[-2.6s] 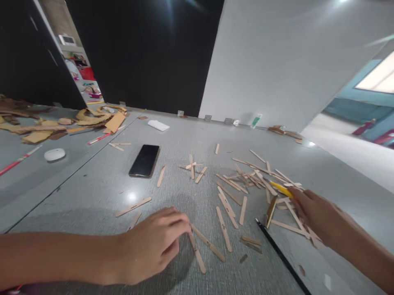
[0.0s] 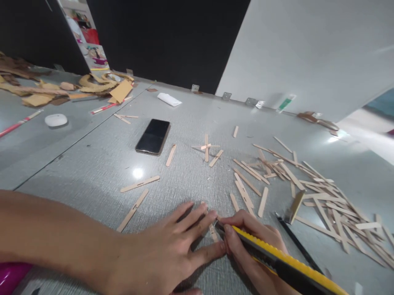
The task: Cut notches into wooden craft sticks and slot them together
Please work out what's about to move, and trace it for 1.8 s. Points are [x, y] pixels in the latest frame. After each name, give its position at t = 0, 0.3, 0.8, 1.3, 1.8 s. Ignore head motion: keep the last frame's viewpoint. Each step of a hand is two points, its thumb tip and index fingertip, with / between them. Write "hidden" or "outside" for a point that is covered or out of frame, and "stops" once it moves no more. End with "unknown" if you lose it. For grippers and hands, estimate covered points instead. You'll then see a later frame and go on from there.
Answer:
yellow utility knife: [283, 261] [283, 262] [276, 260] [263, 269] [267, 273]
left hand: outside/[237, 237] outside/[232, 240] [206, 294]/[234, 236] [211, 293]/[224, 236] [209, 289]/[221, 238]
right hand: [225, 224]/[222, 235] [224, 225]/[221, 236] [221, 226]/[217, 236] [223, 228]/[231, 250] [221, 231]/[233, 253]

